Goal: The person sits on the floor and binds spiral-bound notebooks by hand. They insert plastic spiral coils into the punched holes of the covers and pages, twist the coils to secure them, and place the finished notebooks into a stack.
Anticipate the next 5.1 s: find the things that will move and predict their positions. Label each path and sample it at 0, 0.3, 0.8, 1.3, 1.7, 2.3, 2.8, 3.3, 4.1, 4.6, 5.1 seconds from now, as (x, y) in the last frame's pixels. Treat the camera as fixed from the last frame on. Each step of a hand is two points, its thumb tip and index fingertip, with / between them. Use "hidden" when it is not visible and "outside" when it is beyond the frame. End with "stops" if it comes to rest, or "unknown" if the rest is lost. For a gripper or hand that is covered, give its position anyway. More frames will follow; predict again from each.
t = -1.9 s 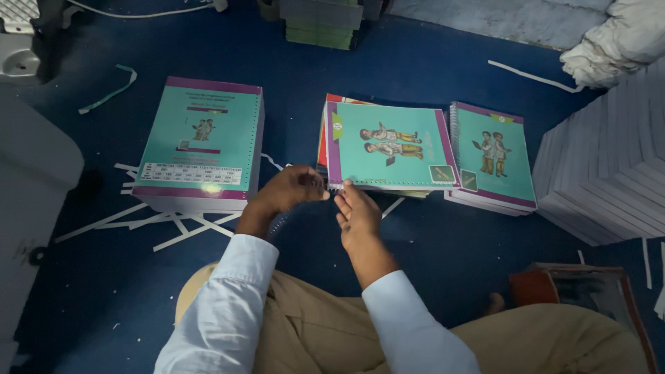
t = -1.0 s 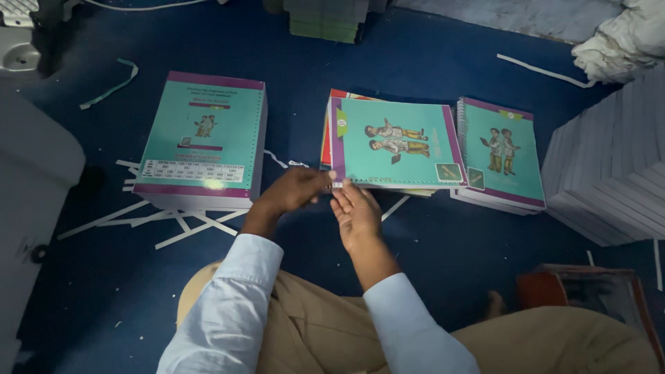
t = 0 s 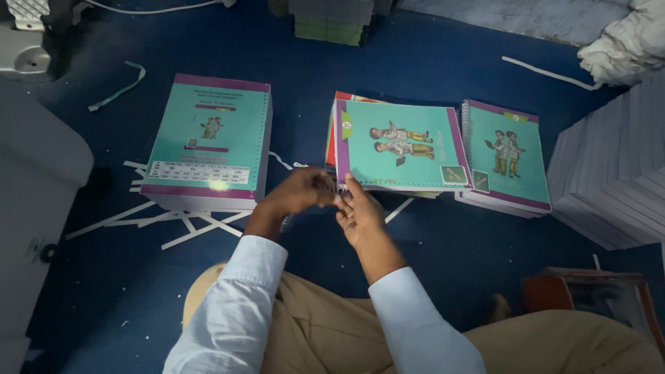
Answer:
left hand: (335, 200)/(332, 187) (335, 180)/(329, 192) (335, 181)/(330, 190) (336, 198)/(333, 184) (337, 185)/(335, 191) (335, 193)/(330, 192) (333, 204)/(329, 180) (332, 180)/(327, 197) (337, 203)/(332, 185) (339, 182)/(335, 193) (342, 203)/(336, 180)
right hand: (349, 178)/(346, 187) (350, 184)/(346, 185) (361, 187)/(358, 184) (365, 178)/(356, 182) (363, 177)/(354, 184) (355, 179)/(351, 182) (349, 185)/(351, 183) (358, 181)/(352, 179) (371, 181)/(364, 186) (373, 176)/(357, 191) (358, 179)/(357, 187)

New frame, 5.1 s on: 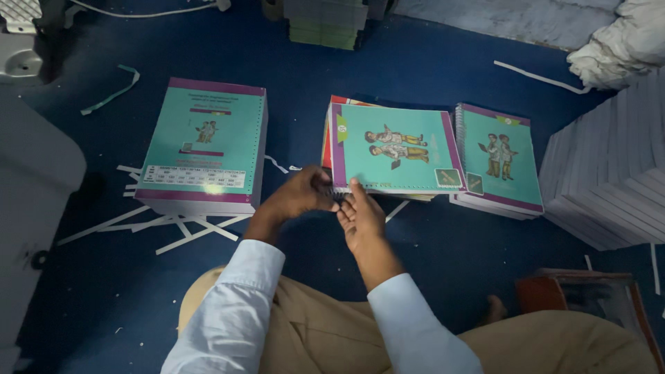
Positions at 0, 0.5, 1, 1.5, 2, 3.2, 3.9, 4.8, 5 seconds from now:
left hand: (338, 205)/(331, 181) (333, 183)/(334, 190) (333, 181)/(329, 199) (340, 193)/(329, 192) (335, 197)/(330, 191) (337, 204)/(331, 184) (335, 205)/(330, 186) (346, 191)/(339, 191) (362, 217)/(360, 217)
right hand: (353, 180)/(352, 188) (356, 186)/(349, 185) (361, 185)/(352, 186) (360, 183)/(357, 191) (369, 189)/(365, 187) (355, 177)/(352, 187) (354, 179)/(355, 185) (354, 185)/(351, 194) (359, 191)/(353, 197)

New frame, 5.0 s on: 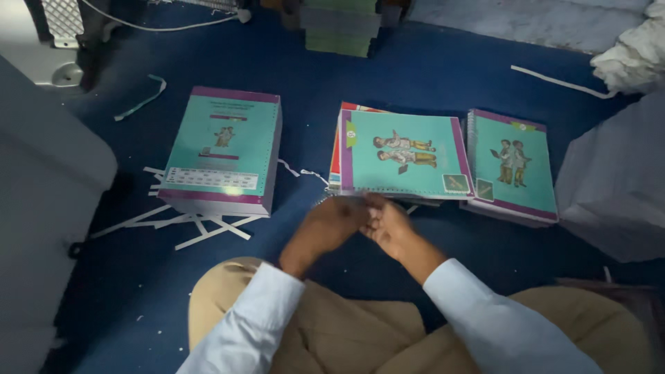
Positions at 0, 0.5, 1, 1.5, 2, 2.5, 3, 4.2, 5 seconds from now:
clear plastic spiral coil: (327, 201) (336, 195) (340, 190) (340, 189) (338, 192) (336, 191) (338, 191) stops
left hand: (367, 218)/(367, 218) (354, 189)/(360, 191) (361, 187)/(363, 188) (358, 186)/(362, 185) (361, 179)/(363, 190) (361, 189)/(360, 191) (358, 188)/(359, 185) (363, 188)/(366, 190) (356, 193)/(360, 192)
right hand: (368, 193)/(363, 199) (382, 201)/(382, 202) (388, 195)/(384, 194) (387, 189)/(377, 194) (382, 192)/(385, 185) (384, 188)/(381, 186) (380, 187)/(376, 192) (396, 194)/(390, 195) (397, 186)/(384, 192)

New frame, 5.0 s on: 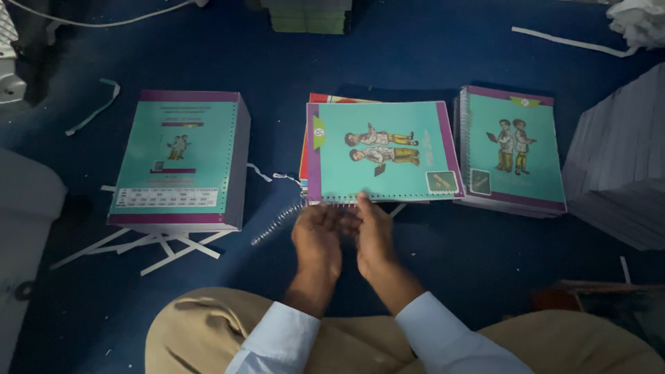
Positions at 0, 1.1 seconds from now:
left hand: (316, 206)/(322, 203) (321, 192)/(327, 196)
right hand: (362, 195)/(350, 201) (349, 201)/(352, 193)

